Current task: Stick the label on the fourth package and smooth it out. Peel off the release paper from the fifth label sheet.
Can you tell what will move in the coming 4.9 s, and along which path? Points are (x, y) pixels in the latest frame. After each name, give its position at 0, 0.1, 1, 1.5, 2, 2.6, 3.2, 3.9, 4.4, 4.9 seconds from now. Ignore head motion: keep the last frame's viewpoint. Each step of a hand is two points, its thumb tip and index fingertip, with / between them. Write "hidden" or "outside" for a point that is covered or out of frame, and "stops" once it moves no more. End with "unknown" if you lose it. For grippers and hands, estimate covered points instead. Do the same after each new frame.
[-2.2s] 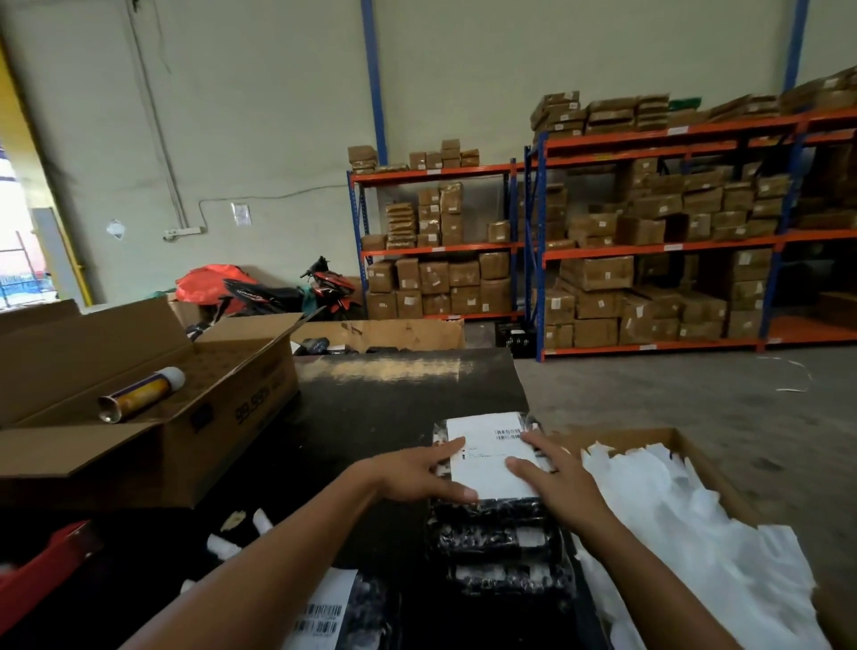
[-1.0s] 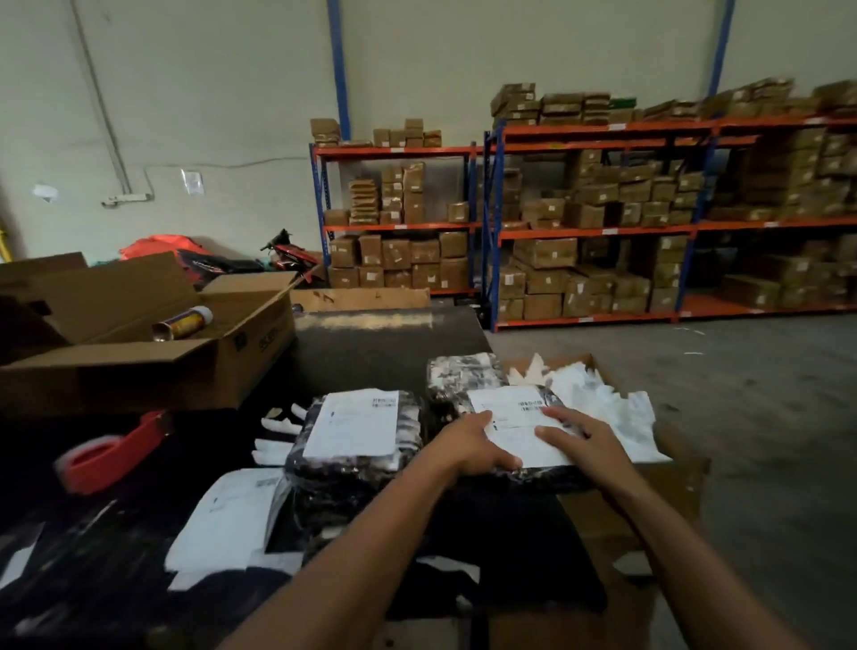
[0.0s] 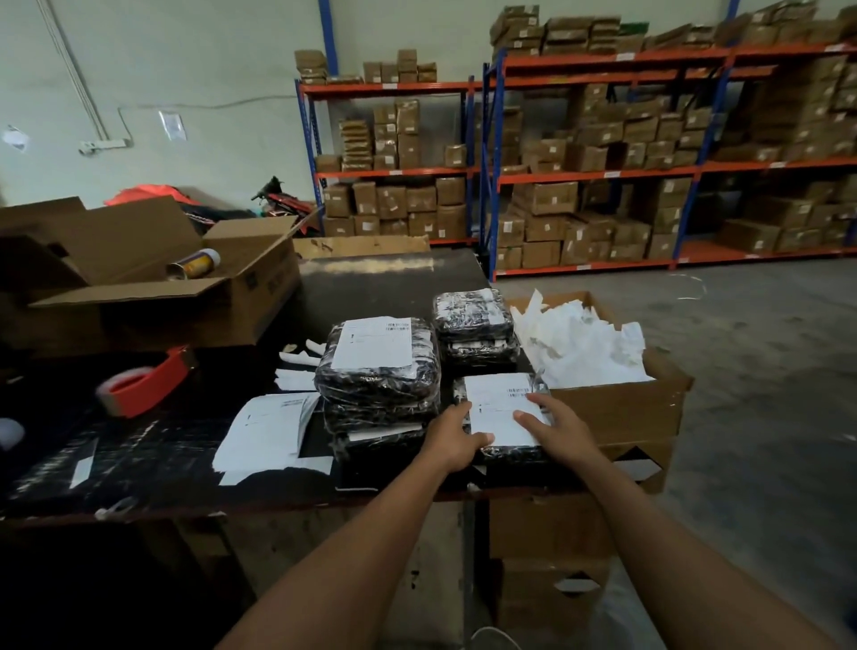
black plastic-wrapped package with white label: (503, 417) (503, 417) (487, 406) stops
white shipping label with barcodes: (265, 430) (265, 430) (265, 430) (273, 434) (265, 415) (247, 312) (306, 283) (310, 282) (323, 324) (336, 319)
left hand: (492, 433)/(468, 398) (491, 431)/(470, 398) (219, 430)/(205, 410) (243, 431)/(244, 430) (241, 437)/(230, 445) (222, 283)/(221, 256) (288, 251)/(290, 209) (296, 253)/(299, 213) (316, 247)/(319, 219) (302, 246)/(299, 212)
right hand: (517, 411)/(525, 395) (516, 411)/(525, 395) (256, 412)/(276, 389) (290, 416)/(301, 419) (279, 386)/(294, 364) (265, 293)/(267, 271) (350, 247)/(347, 211) (344, 263)/(342, 224) (318, 253)/(340, 223) (340, 269)/(356, 240)

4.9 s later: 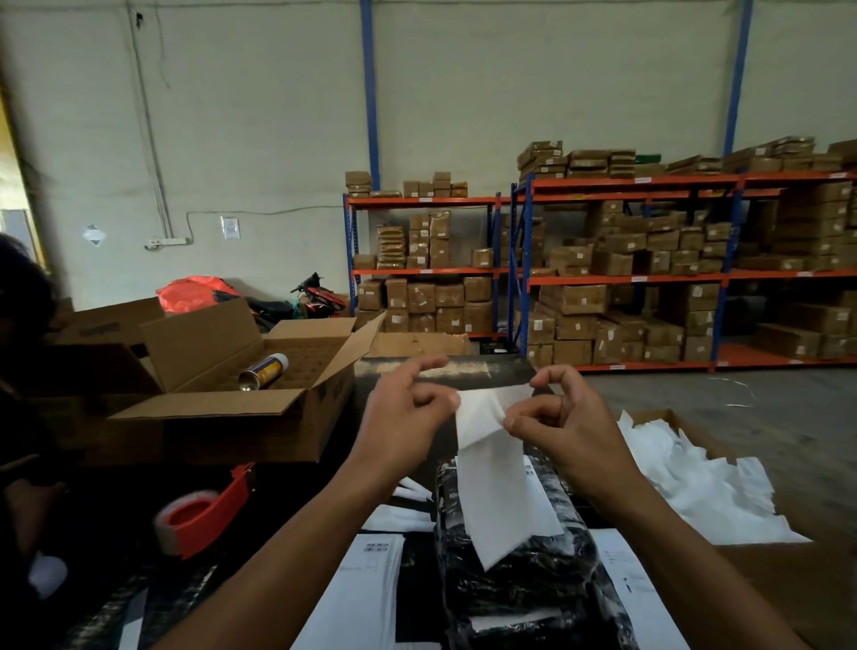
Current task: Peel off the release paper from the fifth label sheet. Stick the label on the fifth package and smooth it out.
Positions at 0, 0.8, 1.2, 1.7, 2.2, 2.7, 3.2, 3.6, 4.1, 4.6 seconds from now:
white shipping label with barcodes: (493, 480) (434, 370) (360, 397) (329, 410) (322, 385) (424, 338) (575, 337) (578, 391) (572, 422) (571, 429)
white release paper sheet: (506, 409) (519, 387) (554, 389) (400, 431) (393, 503) (393, 503) hidden hidden hidden hidden
left hand: (455, 390)/(449, 351) (367, 362)/(347, 349) (301, 383)/(284, 373) (290, 370)/(279, 356) (292, 349)/(282, 337) (396, 305)/(384, 294) (550, 341)/(539, 334) (551, 394)/(548, 381) (544, 427)/(543, 415) (545, 431)/(546, 421)
right hand: (502, 420)/(523, 387) (555, 389)/(570, 363) (581, 361)/(580, 347) (383, 406)/(368, 392) (382, 454)/(381, 449) (417, 339)/(423, 321) (591, 327)/(591, 315) (593, 395)/(588, 388) (585, 423)/(582, 413) (582, 429)/(586, 412)

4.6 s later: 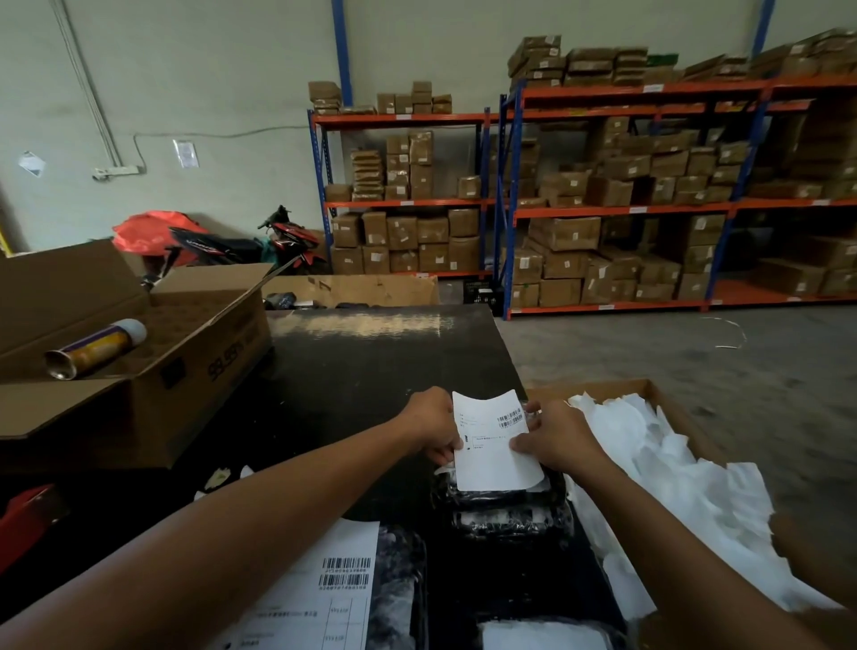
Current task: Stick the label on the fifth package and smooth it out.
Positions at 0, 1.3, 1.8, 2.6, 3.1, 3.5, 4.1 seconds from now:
black plastic-wrapped package: (497, 478) (497, 478) (497, 478) (497, 478) (497, 478) (497, 478) (493, 459)
left hand: (455, 445)/(462, 426) (473, 438)/(460, 404) (466, 442)/(454, 402) (466, 478)/(462, 421) (480, 480)/(471, 423) (476, 448)/(457, 404) (479, 472)/(445, 416)
right hand: (511, 440)/(522, 411) (482, 414)/(492, 396) (507, 415)/(503, 397) (523, 465)/(517, 433) (519, 468)/(514, 431) (512, 442)/(514, 406) (502, 446)/(524, 403)

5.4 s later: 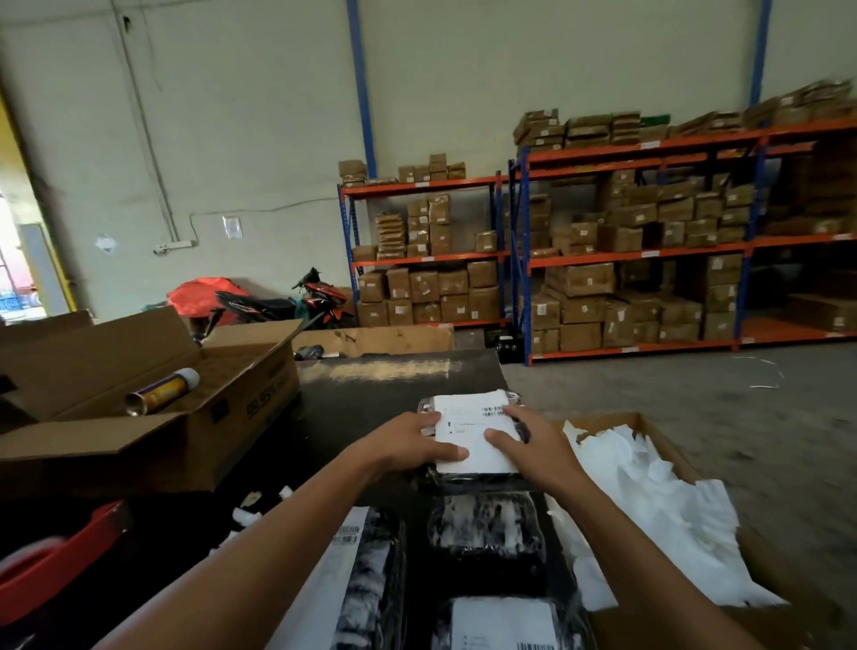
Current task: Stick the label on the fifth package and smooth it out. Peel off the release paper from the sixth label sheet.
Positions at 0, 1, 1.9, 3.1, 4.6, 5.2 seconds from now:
black plastic-wrapped package: (474, 440) outside outside stops
white shipping label with barcodes: (474, 433) outside outside stops
white shipping label with barcodes: hidden outside outside (63, 580) (58, 503) (58, 543)
left hand: (468, 444)/(438, 409) outside outside (83, 584)/(114, 574) (111, 453)/(138, 392) (122, 461)/(142, 398)
right hand: (488, 428)/(500, 403) outside/(566, 618) outside/(120, 606) (114, 559)/(127, 572) (144, 484)/(135, 439) (140, 470)/(144, 437)

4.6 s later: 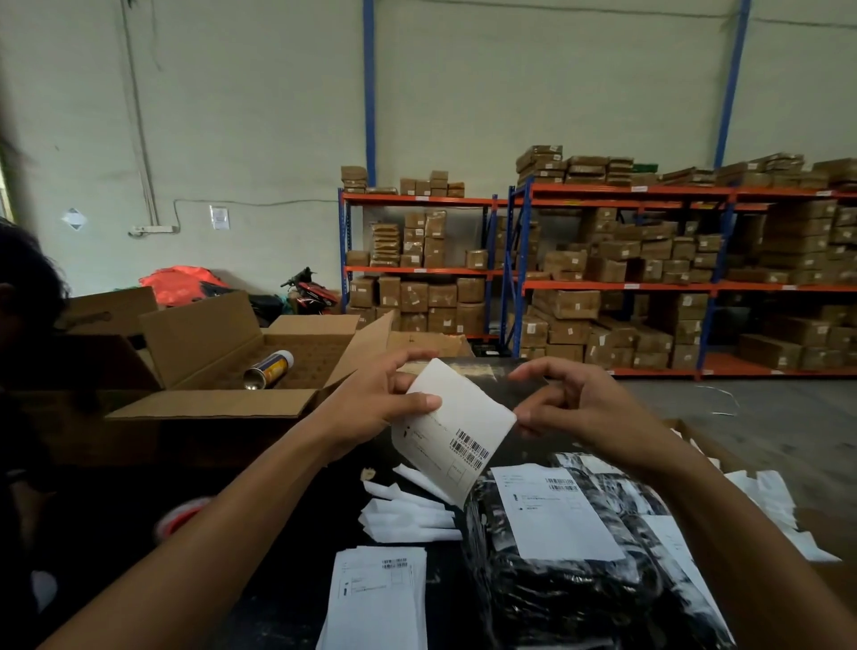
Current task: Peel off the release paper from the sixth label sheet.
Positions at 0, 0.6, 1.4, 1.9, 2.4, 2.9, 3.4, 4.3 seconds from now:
white shipping label with barcodes: (453, 429) (480, 455) (473, 482) (471, 477) (477, 460) (454, 406) (339, 393) (294, 473)
white release paper sheet: hidden hidden hidden hidden (488, 404) (492, 397) (488, 397) (396, 491)
left hand: (438, 400)/(440, 354) (479, 402)/(470, 357) (497, 412)/(489, 350) (487, 403)/(484, 347) (474, 389)/(463, 333) (394, 359)/(380, 331) (272, 376)/(251, 367) (268, 420)/(251, 403)
right hand: (520, 418)/(507, 384) (503, 409)/(514, 383) (498, 411)/(511, 392) (498, 419)/(507, 395) (486, 399)/(494, 370) (501, 397)/(513, 367) (544, 391)/(557, 365) (410, 470)/(400, 467)

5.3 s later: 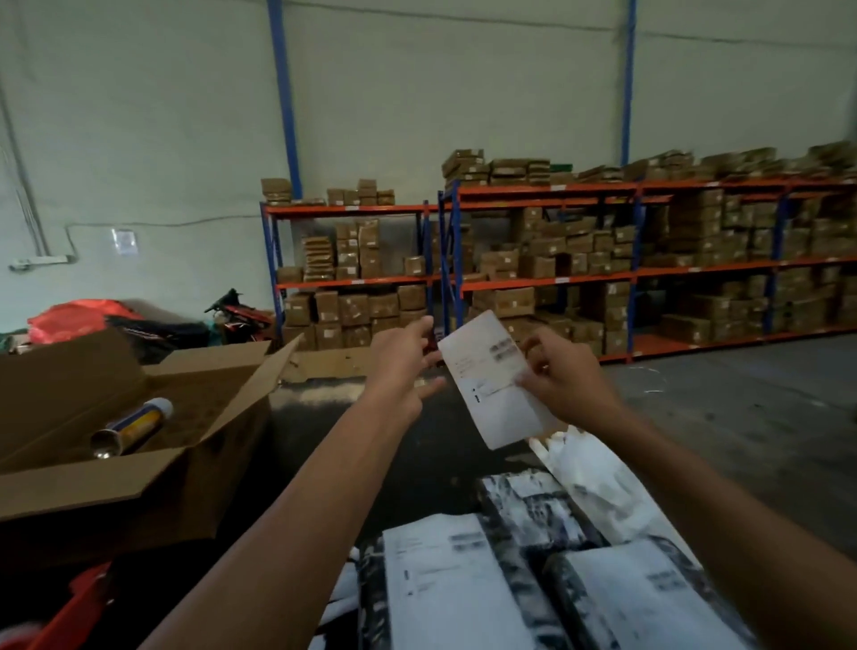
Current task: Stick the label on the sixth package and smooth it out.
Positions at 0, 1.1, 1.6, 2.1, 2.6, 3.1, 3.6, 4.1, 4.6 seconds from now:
white shipping label with barcodes: (495, 379) (530, 500) (531, 511) stops
left hand: (434, 326)/(425, 325) (501, 491)/(499, 479) (500, 500)/(496, 484) (539, 503)/(522, 471) (531, 509)/(506, 468) (507, 505)/(501, 468) (511, 507)/(498, 465) (523, 533)/(507, 475) (521, 538)/(503, 480)
right hand: (513, 372)/(515, 349) (554, 495)/(552, 480) (546, 504)/(547, 483) (531, 487)/(522, 467) (537, 493)/(530, 468) (543, 493)/(526, 471) (548, 499)/(530, 471) (554, 525)/(535, 476) (556, 527)/(536, 482)

